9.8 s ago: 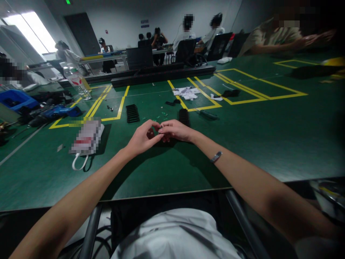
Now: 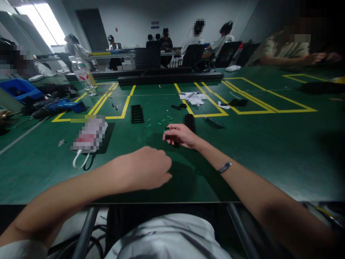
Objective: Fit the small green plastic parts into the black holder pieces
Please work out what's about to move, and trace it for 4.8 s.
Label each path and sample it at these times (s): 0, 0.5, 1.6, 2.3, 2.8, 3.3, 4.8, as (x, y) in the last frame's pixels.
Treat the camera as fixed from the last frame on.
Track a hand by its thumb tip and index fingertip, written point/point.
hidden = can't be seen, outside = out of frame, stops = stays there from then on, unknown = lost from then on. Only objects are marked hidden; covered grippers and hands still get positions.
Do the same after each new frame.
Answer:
left hand: (173, 172)/(165, 169) (168, 141)/(168, 126) (168, 138)/(169, 132) (168, 136)/(169, 135) (167, 137)/(170, 133) (166, 143)/(170, 125) (166, 142)/(170, 126)
right hand: (165, 133)/(168, 134) (164, 133)/(168, 134) (164, 137)/(159, 135) (163, 136)/(157, 133) (162, 136)/(160, 136) (162, 138)/(165, 141) (162, 138)/(163, 140)

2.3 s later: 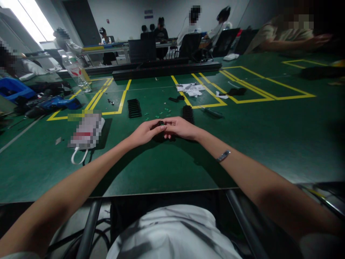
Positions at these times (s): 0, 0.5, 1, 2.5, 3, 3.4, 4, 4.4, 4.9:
left hand: (165, 127)/(168, 127) (165, 128)/(168, 125) (165, 135)/(167, 117) (164, 134)/(168, 118) (164, 134)/(167, 118) (164, 134)/(168, 118) (164, 134)/(168, 119) (167, 136)/(169, 119) (168, 137)/(168, 123)
right hand: (161, 128)/(155, 126) (160, 129)/(158, 129) (160, 130)/(163, 134) (160, 130)/(161, 133) (159, 130)/(162, 133) (160, 130)/(162, 133) (161, 131)/(163, 133) (160, 131)/(165, 133) (159, 132)/(162, 135)

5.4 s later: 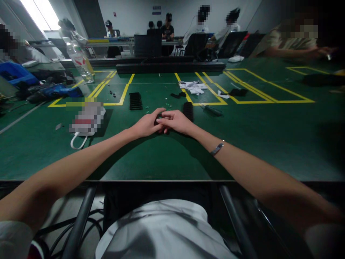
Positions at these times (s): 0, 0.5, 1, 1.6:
left hand: (162, 125)/(166, 110) (164, 122)/(165, 113) (164, 115)/(160, 107) (167, 118)/(160, 110)
right hand: (157, 121)/(160, 125) (155, 118)/(159, 121) (160, 108)/(159, 112) (164, 107)/(167, 112)

